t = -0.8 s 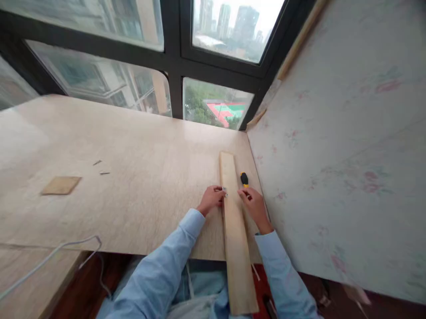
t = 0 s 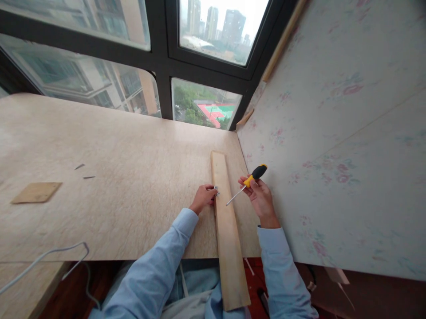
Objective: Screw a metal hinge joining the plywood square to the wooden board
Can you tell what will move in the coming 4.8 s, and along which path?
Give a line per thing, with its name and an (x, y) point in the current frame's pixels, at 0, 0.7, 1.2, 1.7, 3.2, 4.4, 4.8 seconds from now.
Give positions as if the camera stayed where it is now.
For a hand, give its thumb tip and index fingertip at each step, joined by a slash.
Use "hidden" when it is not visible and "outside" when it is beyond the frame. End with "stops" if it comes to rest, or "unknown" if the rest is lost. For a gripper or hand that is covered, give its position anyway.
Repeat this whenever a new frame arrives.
yellow and black screwdriver: (249, 182) (237, 179) (237, 179) (236, 180) stops
right hand: (253, 181)/(250, 177) (236, 181)/(236, 175) (236, 181)/(236, 177) (235, 182)/(236, 177) (226, 182)/(237, 174) (233, 184)/(236, 170) (231, 185)/(232, 170)

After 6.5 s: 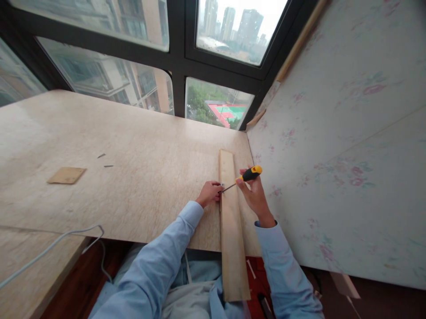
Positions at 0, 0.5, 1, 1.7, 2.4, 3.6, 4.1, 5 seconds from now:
right hand: (238, 180)/(245, 168) (240, 182)/(247, 165) (238, 185)/(244, 167) (236, 184)/(240, 175) (232, 181)/(241, 174) (238, 182)/(245, 166) (236, 181)/(238, 169) (234, 180)/(245, 177)

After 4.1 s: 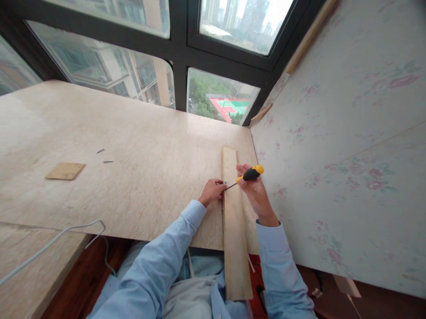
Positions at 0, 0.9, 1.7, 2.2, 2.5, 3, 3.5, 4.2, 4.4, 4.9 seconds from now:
yellow and black screwdriver: (243, 178) (245, 179) (246, 175) (241, 173) (241, 174) (244, 173) (244, 174) (247, 170) (257, 172) (254, 191)
right hand: (241, 180)/(242, 167) (238, 179)/(250, 175) (242, 174)/(251, 167) (237, 175)/(244, 166) (239, 176)/(243, 164) (240, 169)/(246, 164) (236, 169)/(253, 160) (243, 163)/(255, 165) (251, 162)/(260, 165) (249, 182)/(255, 183)

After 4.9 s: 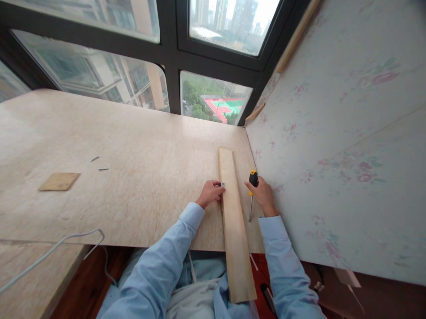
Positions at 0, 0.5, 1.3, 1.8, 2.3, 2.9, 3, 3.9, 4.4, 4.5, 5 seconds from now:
long wooden board: (234, 219) (234, 219) (236, 218) (241, 209) (242, 205) (235, 199) stops
small plywood square: (59, 182) (59, 182) (59, 182) (59, 182) (59, 182) (59, 182) (59, 182) (58, 184) (124, 175) (148, 175) (213, 179)
small metal hinge: (223, 186) (223, 185) (226, 184) (230, 179) stops
left hand: (226, 190)/(225, 187) (227, 188)/(226, 186) (228, 188)/(229, 190) (232, 182)/(230, 180) (235, 181)/(229, 178) (218, 183)/(215, 181) (202, 181)/(200, 180) (68, 185)/(39, 182) (121, 175)/(119, 174) (145, 177)/(145, 174) (221, 185)/(207, 175)
right hand: (246, 182)/(253, 182) (248, 185)/(253, 182) (227, 220)/(240, 200) (233, 210)/(245, 193) (232, 206)/(243, 190) (228, 210)/(232, 196) (219, 209)/(221, 194) (172, 216)/(166, 203) (170, 215)/(166, 201) (176, 212)/(173, 198) (221, 197)/(221, 186)

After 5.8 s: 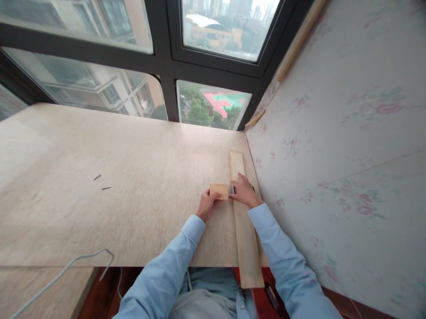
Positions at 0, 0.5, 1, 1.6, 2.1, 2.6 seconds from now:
left hand: (221, 193)/(217, 189) (221, 191)/(217, 188) (224, 191)/(222, 186) (230, 189)/(227, 186) (233, 191)/(229, 187) (232, 192)/(228, 188)

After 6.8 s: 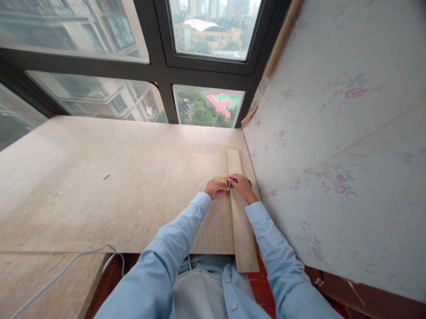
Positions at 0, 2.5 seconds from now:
yellow and black screwdriver: (251, 189) (248, 181)
right hand: (229, 179)/(226, 180) (250, 178)/(253, 173)

